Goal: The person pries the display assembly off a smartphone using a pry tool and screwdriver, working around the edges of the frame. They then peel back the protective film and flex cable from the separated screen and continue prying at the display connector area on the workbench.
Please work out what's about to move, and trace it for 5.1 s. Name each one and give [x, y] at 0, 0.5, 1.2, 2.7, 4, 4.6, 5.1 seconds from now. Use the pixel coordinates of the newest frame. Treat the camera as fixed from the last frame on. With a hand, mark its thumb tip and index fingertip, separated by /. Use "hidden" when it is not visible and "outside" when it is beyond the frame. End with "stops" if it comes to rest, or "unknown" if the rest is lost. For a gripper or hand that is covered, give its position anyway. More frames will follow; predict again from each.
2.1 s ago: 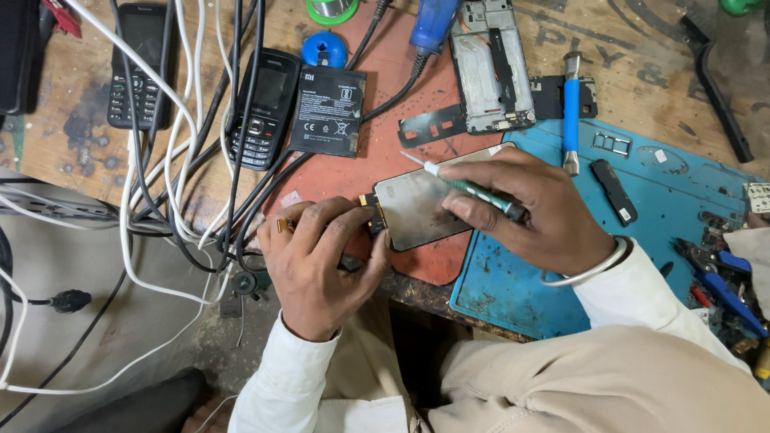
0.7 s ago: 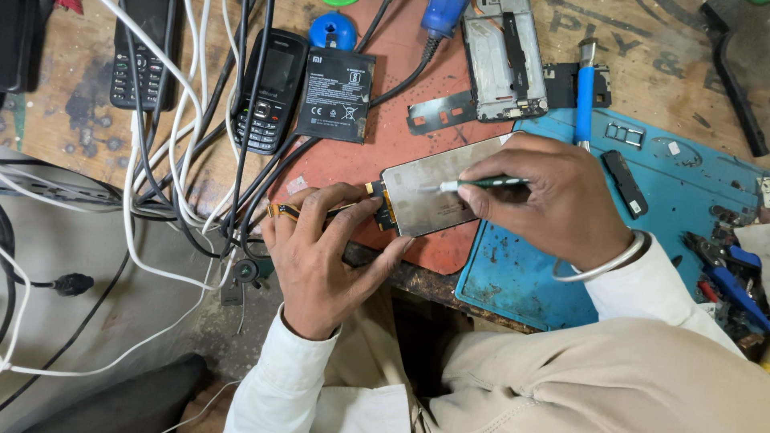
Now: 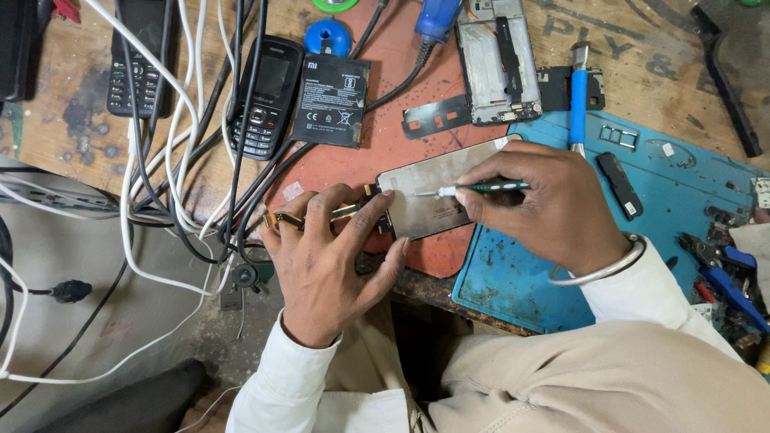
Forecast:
green precision screwdriver: [474, 189] [476, 180] [632, 107] stops
silver and white backing plate: [448, 189] [446, 188] [456, 187] [459, 187] [460, 192] stops
left hand: [402, 242]/[384, 198] [402, 243]/[381, 200] [401, 242]/[380, 201] [418, 240]/[390, 196] [419, 239]/[382, 173] [425, 247]/[382, 169] [424, 244]/[376, 164]
right hand: [465, 206]/[469, 182] [469, 189]/[476, 171] [631, 103]/[660, 90] [505, 159]/[528, 99] [477, 244]/[473, 132] [485, 241]/[473, 140] [478, 237]/[482, 169]

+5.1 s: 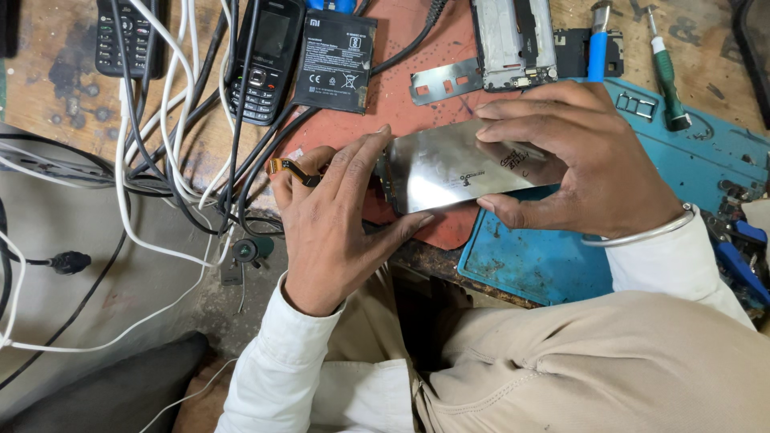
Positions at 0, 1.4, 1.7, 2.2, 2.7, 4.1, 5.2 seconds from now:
smartphone display panel with flex cable: [467, 166] [474, 179] [453, 168] [458, 166] stops
silver and white backing plate: [472, 162] [428, 157] [344, 186] [475, 157] [574, 31] [551, 33] [551, 33]
left hand: [429, 218]/[382, 133] [415, 229]/[375, 128] [416, 233]/[383, 146] [421, 252]/[382, 141] [417, 227]/[353, 118] [420, 226]/[375, 135] [421, 228]/[366, 124]
right hand: [484, 210]/[491, 140] [448, 222]/[425, 136] [454, 213]/[437, 125] [479, 165]/[532, 109] [677, 65]/[661, 43] [551, 127]/[552, 81] [522, 140]/[531, 79]

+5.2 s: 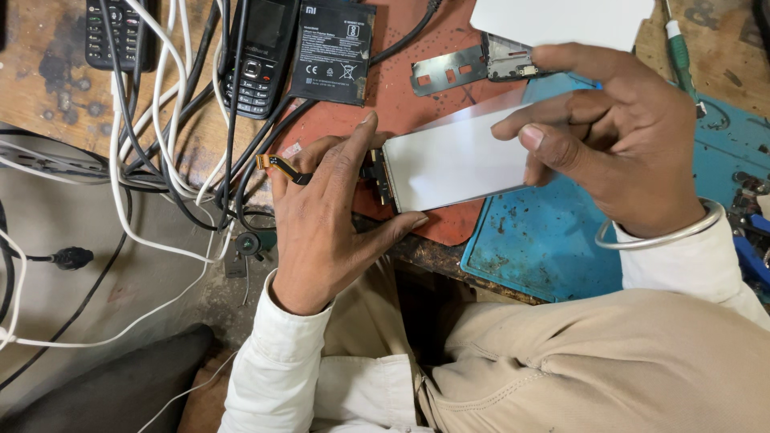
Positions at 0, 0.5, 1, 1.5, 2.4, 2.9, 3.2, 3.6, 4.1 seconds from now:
smartphone display panel with flex cable: [467, 159] [470, 159] [470, 161] [465, 160] [457, 159] [458, 161] [445, 162] [426, 165] [425, 161]
translucent plastic film: [475, 150] [472, 157] [477, 166] [477, 148] [460, 152] [470, 147] [435, 149] [426, 159] [370, 125]
left hand: [423, 222]/[365, 116] [424, 224]/[370, 114] [424, 220]/[371, 115] [423, 221]/[365, 118] [389, 193]/[354, 183] [372, 182]/[340, 186] [411, 204]/[354, 175] [369, 178]/[331, 155] [347, 173]/[317, 144]
right hand: [528, 131]/[538, 67] [529, 150]/[521, 133] [525, 178]/[520, 158] [526, 130]/[533, 83] [502, 138]/[502, 84] [567, 140]/[541, 38] [584, 223]/[467, 105] [464, 233]/[444, 143] [459, 213]/[457, 123]

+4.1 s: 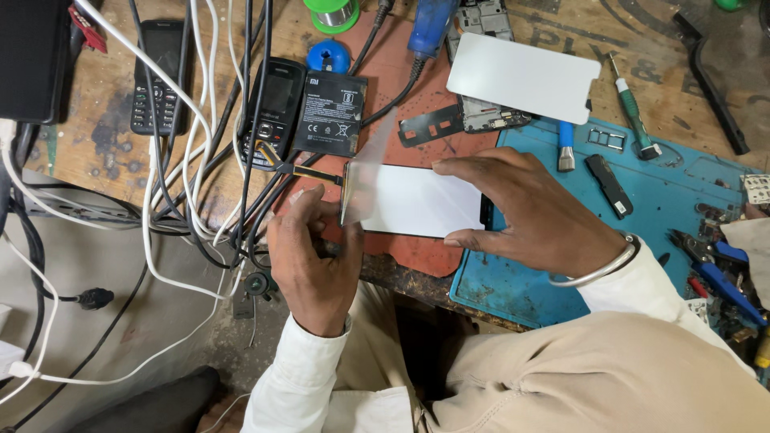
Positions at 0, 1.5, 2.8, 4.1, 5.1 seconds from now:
green precision screwdriver: [629, 105] [629, 105] [629, 105] [441, 189] [407, 198]
translucent plastic film: [367, 171] [250, 190] [266, 208] stops
left hand: [348, 214]/[319, 189] [326, 211]/[207, 191] [390, 232]/[372, 205] [393, 262]/[386, 228] [361, 275]/[354, 243]
right hand: [451, 247]/[444, 167] [465, 239]/[452, 159] [656, 117]/[675, 109] [421, 206]/[418, 182] [381, 215]/[394, 192]

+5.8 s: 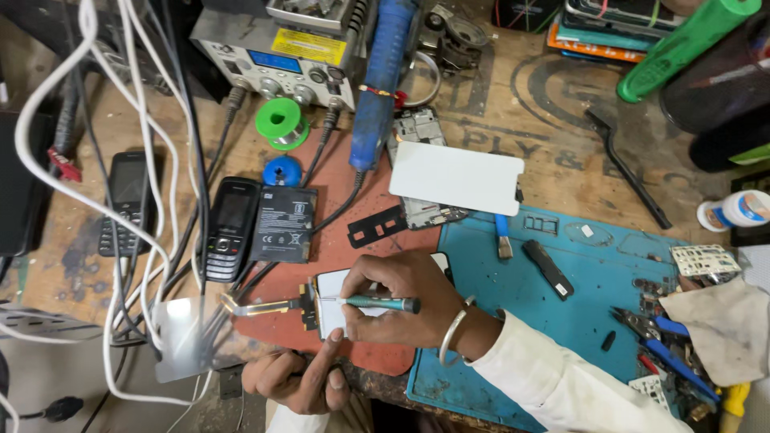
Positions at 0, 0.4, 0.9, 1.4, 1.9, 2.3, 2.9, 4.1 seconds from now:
green precision screwdriver: [369, 302] [356, 299] [368, 298] [408, 294] [405, 284] [401, 290] [375, 305] [369, 305]
smartphone display panel with flex cable: [380, 298] [372, 295] [377, 292] [393, 291] [392, 286] [393, 286] [385, 292] [381, 293]
translucent plastic film: [219, 331] [219, 331] [219, 331] [219, 331] [219, 331] [219, 331] [219, 331] [213, 309]
left hand: [332, 373]/[325, 336] [295, 399]/[280, 386] [303, 411]/[294, 398] outside outside [278, 379]/[262, 380] [282, 339]/[251, 337] [297, 325]/[276, 310]
right hand: [344, 319]/[355, 297] [335, 321]/[344, 293] [348, 317]/[356, 291] [377, 309]/[383, 285] [377, 298]/[380, 275] [364, 297]/[379, 279] [347, 317]/[359, 297] [340, 324]/[353, 299]

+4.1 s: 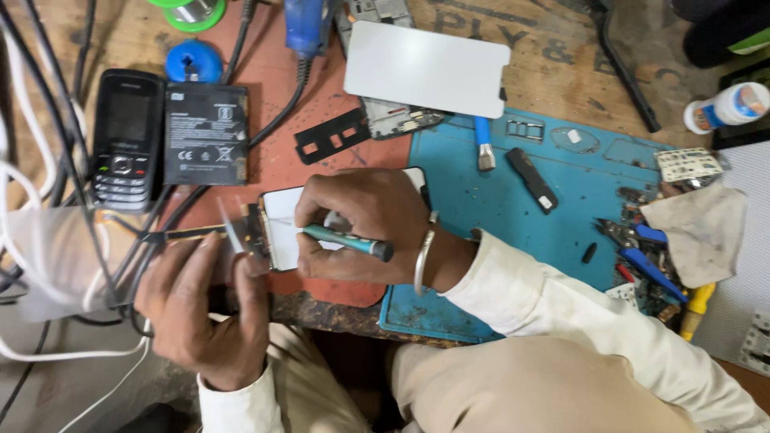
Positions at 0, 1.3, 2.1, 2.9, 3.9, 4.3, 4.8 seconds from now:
green precision screwdriver: [330, 236] [347, 222] [329, 227] [327, 229] [358, 232] [361, 238] [360, 222]
smartphone display panel with flex cable: [343, 220] [354, 215] [343, 216] [342, 218] [361, 213] stops
left hand: [248, 264]/[217, 249] [655, 204]/[593, 137] [743, 236]/[674, 184] [220, 270]/[202, 292] [278, 248]/[260, 239] [279, 247]/[259, 238] [278, 245]/[267, 256]
right hand: [297, 258]/[310, 229] [314, 240]/[326, 211] [298, 251]/[309, 222] [293, 248]/[306, 221] [322, 248]/[329, 223] [325, 257]/[332, 232] [325, 237]/[330, 212]

